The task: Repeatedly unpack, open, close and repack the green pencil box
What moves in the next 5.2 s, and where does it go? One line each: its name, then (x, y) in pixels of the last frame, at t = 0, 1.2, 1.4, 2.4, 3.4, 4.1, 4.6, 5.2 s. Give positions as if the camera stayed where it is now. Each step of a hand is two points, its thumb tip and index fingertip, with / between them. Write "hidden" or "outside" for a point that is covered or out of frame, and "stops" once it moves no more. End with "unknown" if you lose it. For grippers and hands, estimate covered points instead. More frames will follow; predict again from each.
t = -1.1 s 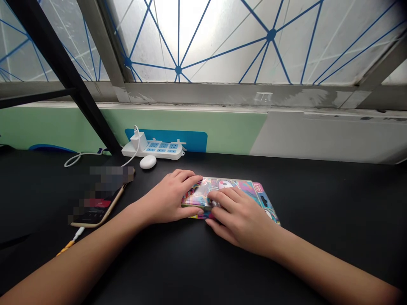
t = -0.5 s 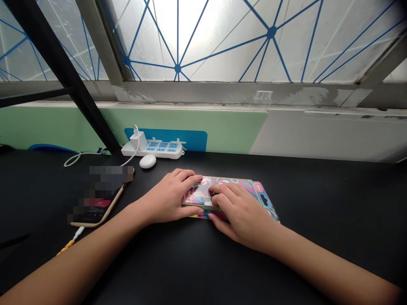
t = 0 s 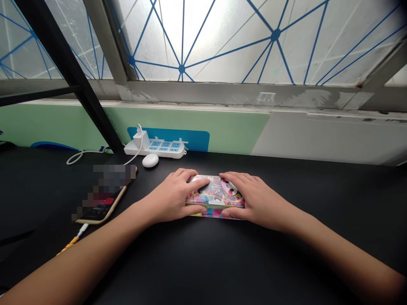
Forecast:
pencil box in colorful blister packaging: (223, 196) (223, 196) (223, 196) (222, 196) (223, 196) (220, 189) (224, 183) (229, 181)
left hand: (203, 208)/(209, 182) (204, 206)/(216, 200) (204, 206)/(213, 200) (205, 205)/(216, 200) (210, 218)/(217, 217) (196, 200)/(207, 174) (199, 194)/(212, 174) (201, 194)/(218, 175)
right hand: (221, 211)/(219, 177) (223, 209)/(219, 178) (223, 209)/(220, 177) (222, 208)/(220, 178) (222, 208)/(220, 177) (221, 204)/(221, 173) (224, 191)/(232, 170) (232, 192)/(236, 165)

